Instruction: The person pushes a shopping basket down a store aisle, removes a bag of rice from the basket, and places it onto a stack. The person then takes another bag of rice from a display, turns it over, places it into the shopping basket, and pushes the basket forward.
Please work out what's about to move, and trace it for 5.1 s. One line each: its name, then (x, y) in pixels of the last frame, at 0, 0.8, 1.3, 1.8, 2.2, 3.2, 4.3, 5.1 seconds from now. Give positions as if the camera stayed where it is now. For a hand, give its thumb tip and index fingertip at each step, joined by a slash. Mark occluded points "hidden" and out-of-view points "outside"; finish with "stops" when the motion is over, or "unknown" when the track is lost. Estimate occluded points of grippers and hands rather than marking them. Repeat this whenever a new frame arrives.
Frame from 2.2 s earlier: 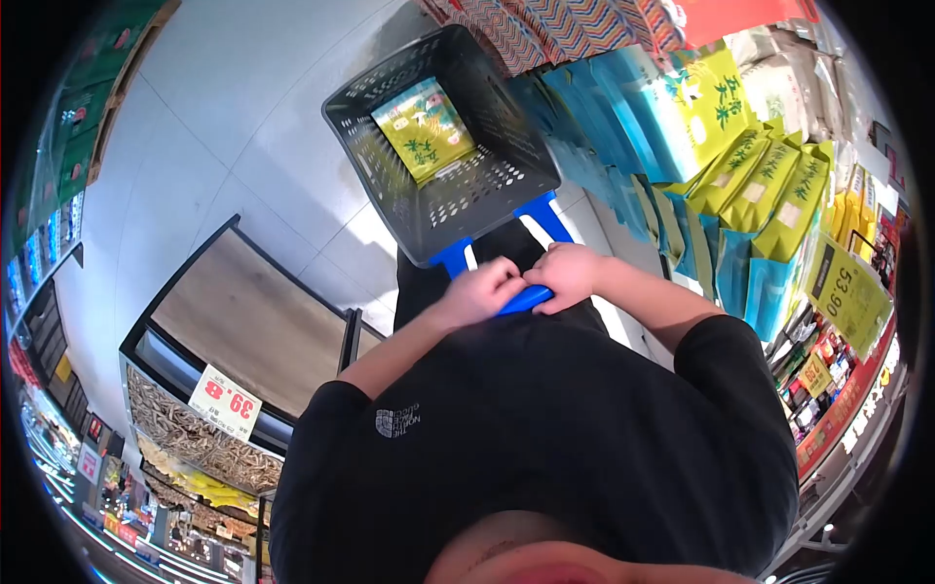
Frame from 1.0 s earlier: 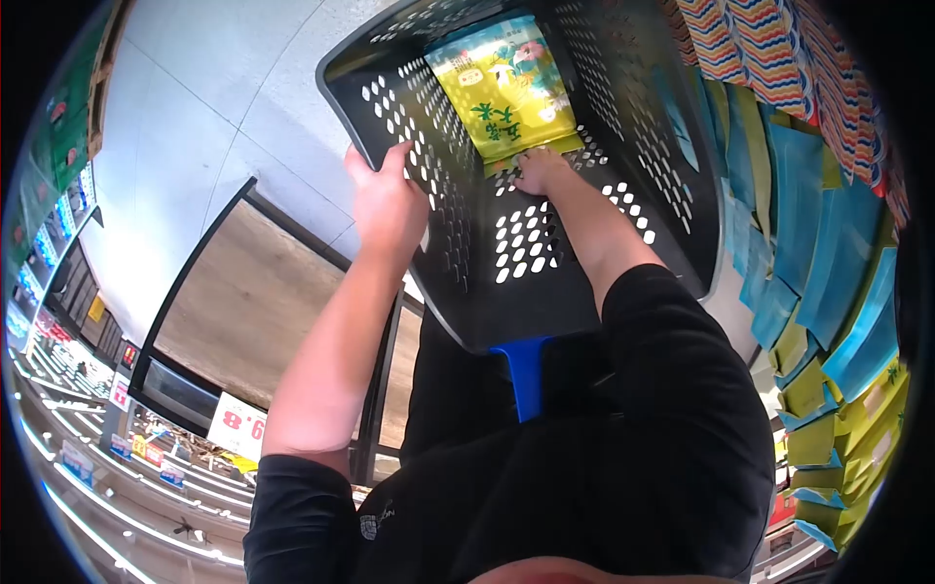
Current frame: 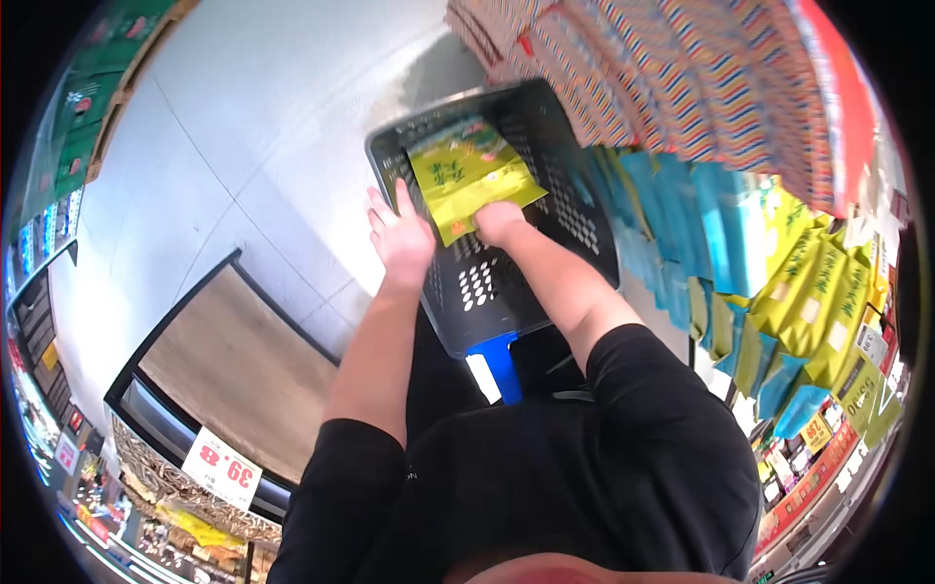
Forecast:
black shopping basket with blue handle: (497, 234) (472, 176) (472, 176) (472, 176) (472, 176) (472, 176) (472, 176) (510, 197)
green and blue rice bag: (470, 175) hidden (802, 487) (801, 438) (794, 442) (770, 296) (797, 201) (811, 233)
left hand: (417, 219)/(398, 180) (423, 297)/(491, 275) (661, 407)/(691, 355) (671, 439)/(692, 349) (641, 423)/(666, 344) (696, 344)/(679, 265) (800, 229)/(754, 195) (628, 380)/(617, 358)

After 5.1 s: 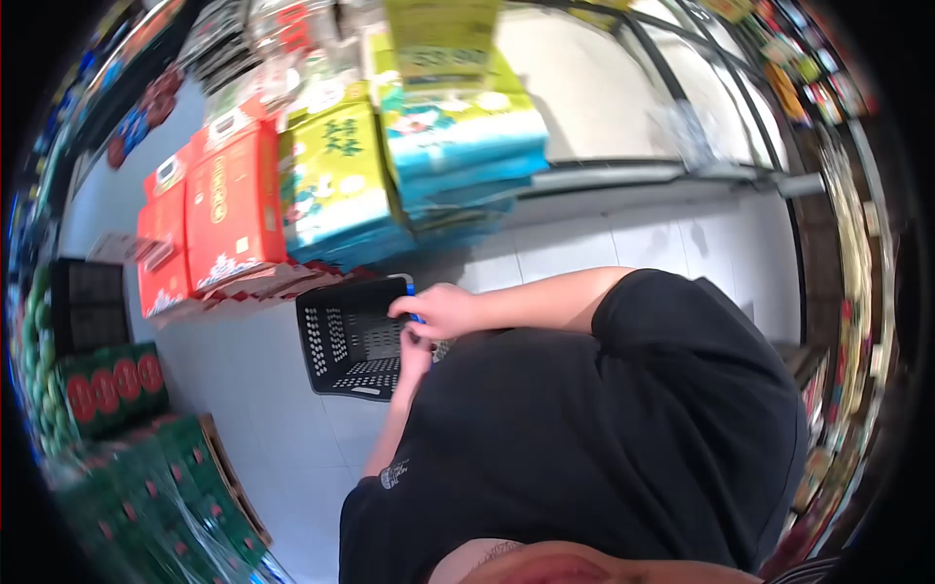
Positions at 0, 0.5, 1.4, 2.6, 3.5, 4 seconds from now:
black shopping basket with blue handle: (358, 336) (360, 341) (438, 336) (581, 270) (618, 260) (643, 277)
left hand: (432, 327)/(427, 325) (436, 348)/(434, 356) (544, 346)/(535, 353) (677, 246)/(673, 255) (703, 223)/(703, 233) (718, 234)/(715, 245)
right hand: (411, 324)/(398, 310) (654, 392)/(655, 381) (683, 369)/(679, 368) (763, 207)/(761, 203) (759, 173)/(757, 161) (758, 173)/(753, 161)

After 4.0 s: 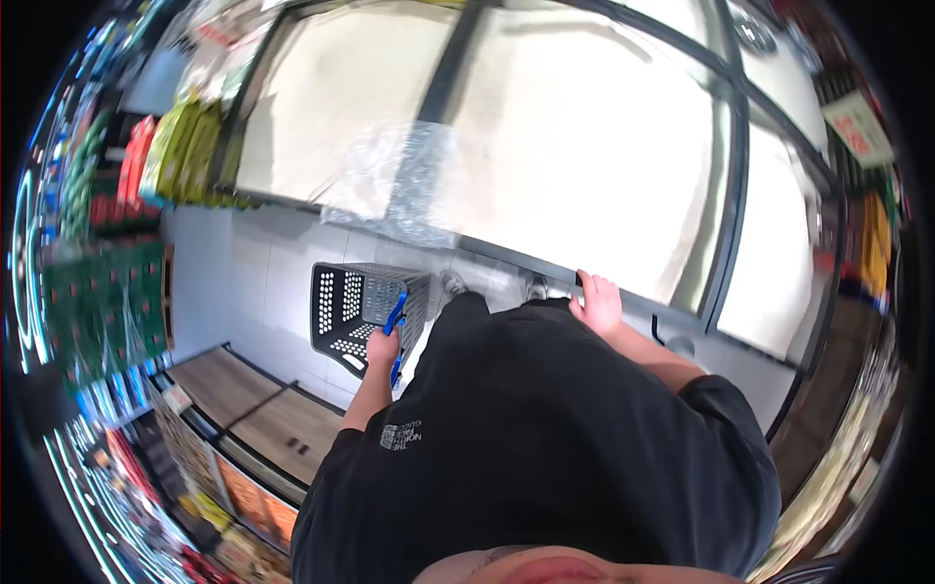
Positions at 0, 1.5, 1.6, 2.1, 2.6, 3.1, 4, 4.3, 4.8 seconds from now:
black shopping basket with blue handle: (365, 314) (223, 303) (221, 301) (187, 290) (173, 263) (153, 257) (138, 228) stops
left hand: (396, 328)/(389, 336) (259, 338)/(256, 340) (249, 331)/(252, 335) (206, 316)/(205, 313) (190, 297)/(190, 297) (162, 268)/(164, 270) (142, 253)/(144, 253) stops
right hand: (576, 298)/(580, 272) (246, 327)/(236, 321) (251, 331)/(248, 328) (207, 299)/(208, 298) (188, 282)/(192, 279) (164, 252)/(164, 250) (142, 243)/(144, 241) (134, 239)/(133, 232) (116, 213)/(120, 214)

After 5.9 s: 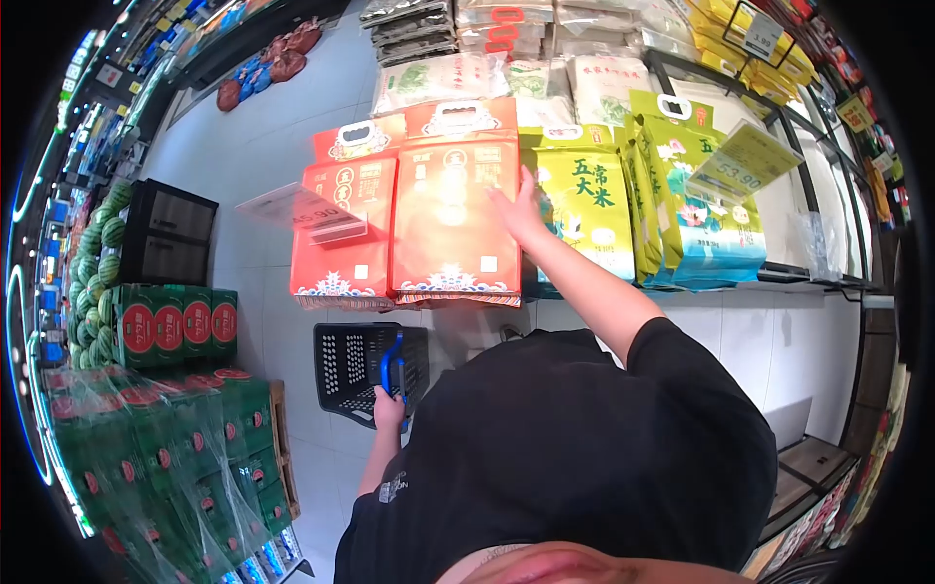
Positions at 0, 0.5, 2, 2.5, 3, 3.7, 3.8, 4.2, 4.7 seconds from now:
black shopping basket with blue handle: (368, 371) (364, 370) (336, 373) (302, 360) (276, 315) (244, 260) (240, 253) (244, 209) (253, 161)
left hand: (397, 396)/(384, 391) (401, 399)/(395, 396) (385, 398)/(382, 399) (346, 395)/(345, 394) (297, 375)/(293, 374) (251, 313)/(252, 310) (246, 303)/(248, 300) (240, 258)/(243, 256) (242, 207)/(244, 206)
right hand: (486, 189)/(524, 168) (509, 166)/(529, 160) (432, 256)/(441, 211) (429, 252)/(439, 211) (437, 242)/(442, 203) (420, 316)/(451, 326) (420, 360)/(447, 363) (347, 319)/(364, 319) (285, 192)/(297, 190)

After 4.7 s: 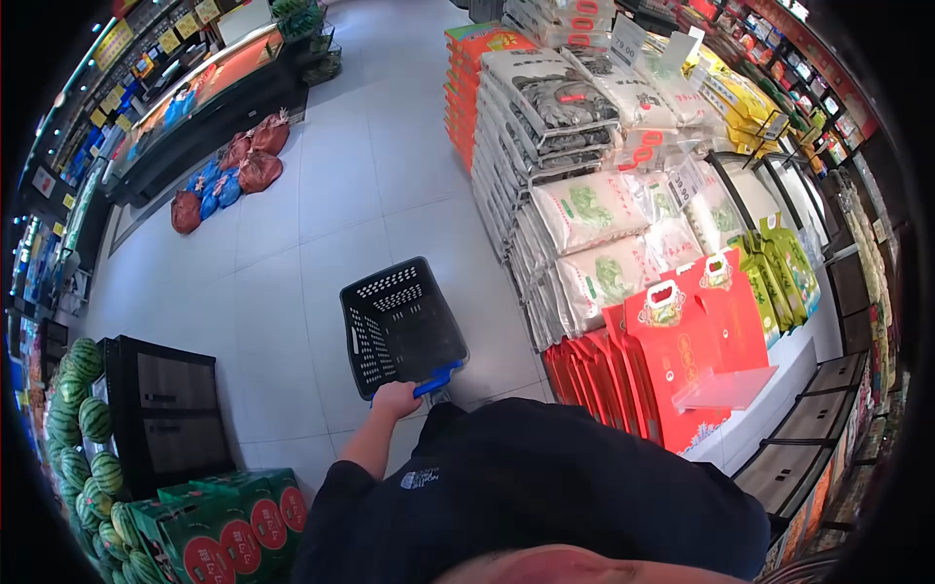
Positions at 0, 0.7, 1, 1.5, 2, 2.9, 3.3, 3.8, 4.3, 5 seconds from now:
black shopping basket with blue handle: (402, 326) (363, 202) (365, 157) (347, 136) (344, 100) (362, 56) (383, 37) (418, 21) (448, 11) (491, 11)
left hand: (419, 400)/(411, 396) (368, 262)/(365, 262) (368, 213)/(364, 205) (348, 181)/(347, 183) (339, 140)/(340, 142) (349, 80)/(349, 83) (361, 61)/(362, 63) (395, 41)/(398, 38) (428, 27)/(430, 28) (466, 18)/(467, 19)
right hand: (509, 367)/(511, 358) (535, 345)/(541, 351) (446, 208)/(454, 209) (368, 175)/(368, 170) (356, 136)/(359, 133) (364, 83)/(367, 85) (366, 62)/(373, 59) (399, 40)/(402, 39) (432, 26)/(439, 25) (474, 27)/(485, 27)

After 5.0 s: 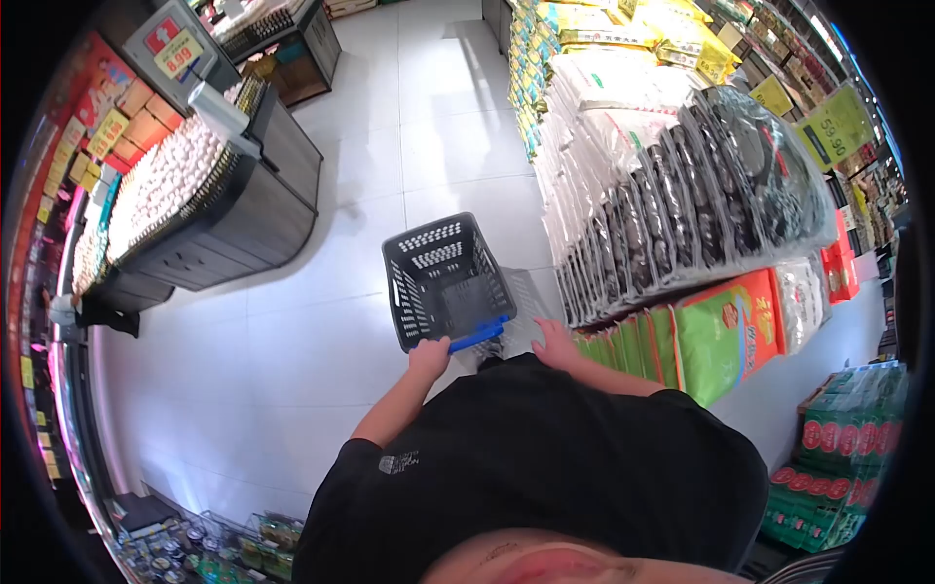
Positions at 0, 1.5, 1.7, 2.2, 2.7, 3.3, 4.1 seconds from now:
black shopping basket with blue handle: (447, 282) (419, 81) (423, 64) (430, 31) (445, 17) outside outside
left hand: (447, 354)/(443, 349) (390, 115)/(392, 119) (394, 94)/(396, 98) (407, 53)/(409, 56) (418, 31)/(418, 34) outside outside
right hand: (533, 345)/(536, 319) (424, 114)/(427, 99) (439, 94)/(442, 83) (506, 70)/(517, 76) outside outside outside

